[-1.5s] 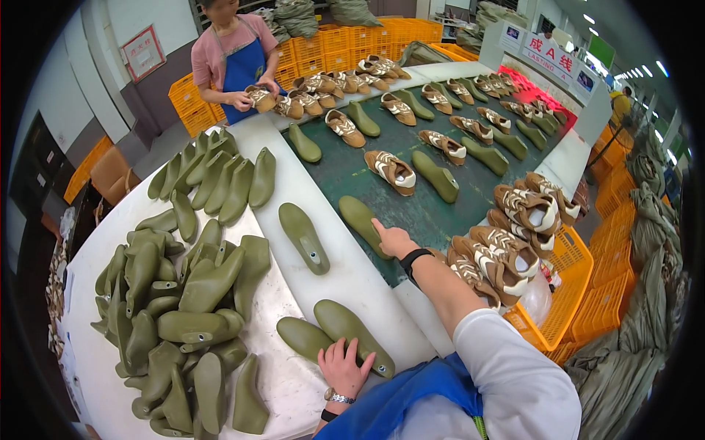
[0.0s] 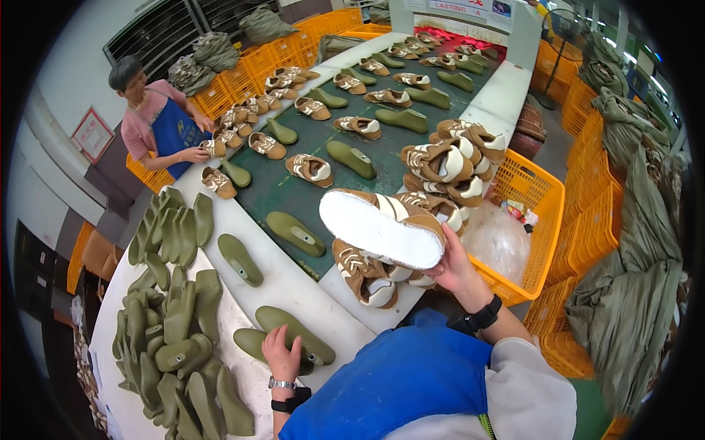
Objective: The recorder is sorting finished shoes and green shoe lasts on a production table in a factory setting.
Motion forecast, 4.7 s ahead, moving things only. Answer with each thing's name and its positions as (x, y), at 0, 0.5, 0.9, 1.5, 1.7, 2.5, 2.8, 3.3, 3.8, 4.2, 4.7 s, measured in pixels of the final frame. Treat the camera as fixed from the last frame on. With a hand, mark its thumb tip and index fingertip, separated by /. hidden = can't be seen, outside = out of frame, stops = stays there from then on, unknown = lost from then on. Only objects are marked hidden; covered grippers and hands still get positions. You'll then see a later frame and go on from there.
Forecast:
brown and white sneaker: (382, 228) (329, 257) (324, 265) (343, 261) (338, 261) (328, 264) (336, 284) (202, 111) (255, 209) stops
green shoe last: (296, 333) (296, 333) (296, 333) (296, 333) (296, 333) (296, 333) (296, 333) (296, 333) (296, 333) (296, 333) (275, 328)
left hand: (299, 339)/(285, 326) (315, 261)/(320, 243) (319, 257)/(310, 251) (218, 240)/(230, 237) (200, 251)/(210, 244) (333, 295)/(330, 289) (313, 318)/(310, 305) (306, 345)/(287, 339) (311, 350)/(291, 344) (308, 348)/(290, 343) (284, 342)/(273, 338)
right hand: (442, 224)/(420, 232) (379, 318)/(391, 301) (374, 319)/(382, 302) (381, 306)/(390, 289) (380, 307)/(390, 290) (379, 309)/(385, 291) (388, 307)/(389, 287) (221, 116)/(236, 111) (272, 221)/(268, 210) (258, 288)/(252, 283) (301, 353)/(290, 327)

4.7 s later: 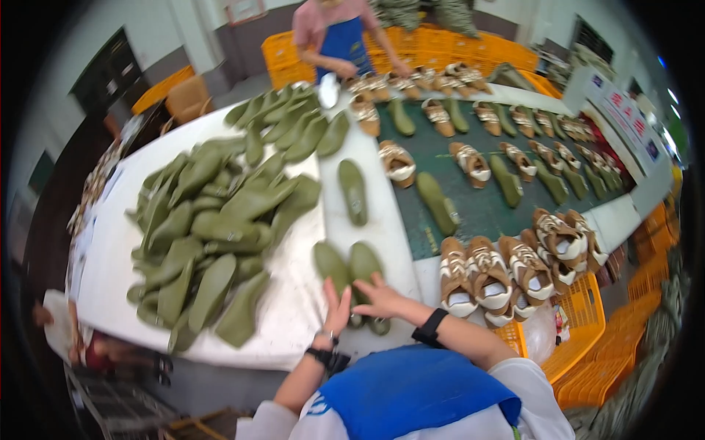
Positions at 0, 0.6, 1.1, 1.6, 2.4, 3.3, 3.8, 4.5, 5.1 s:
green shoe last: (332, 269) (358, 280) (349, 277) stops
green shoe last: (367, 275) (383, 284) (376, 280) stops
green shoe last: (242, 309) (245, 302) (326, 295) stops
green shoe last: (226, 229) (226, 229) (226, 229) (215, 229) (254, 290) stops
green shoe last: (213, 293) (213, 293) (213, 293) (213, 293) (232, 303) (277, 295) (306, 268) stops
green shoe last: (174, 293) (174, 293) (174, 293) (174, 293) (174, 293) (174, 293) (174, 293) (277, 305) (290, 285)
green shoe last: (182, 330) (182, 330) (182, 330) (182, 330) (182, 330) (182, 330) (182, 330) (182, 330) (220, 305)
left hand: (347, 289)/(334, 278) (262, 329)/(235, 298) (337, 285)/(334, 280) (236, 225)/(213, 227) (244, 314)/(229, 284) (281, 325)/(264, 311) (271, 298)/(256, 282) (271, 324)/(258, 321) (235, 322)/(220, 316)
right hand: (356, 310)/(359, 281) (365, 298)/(377, 272) (368, 296)/(380, 272) (372, 295)/(383, 272) (378, 286)/(392, 265) (379, 285)/(392, 264) (395, 279)/(408, 260) stops

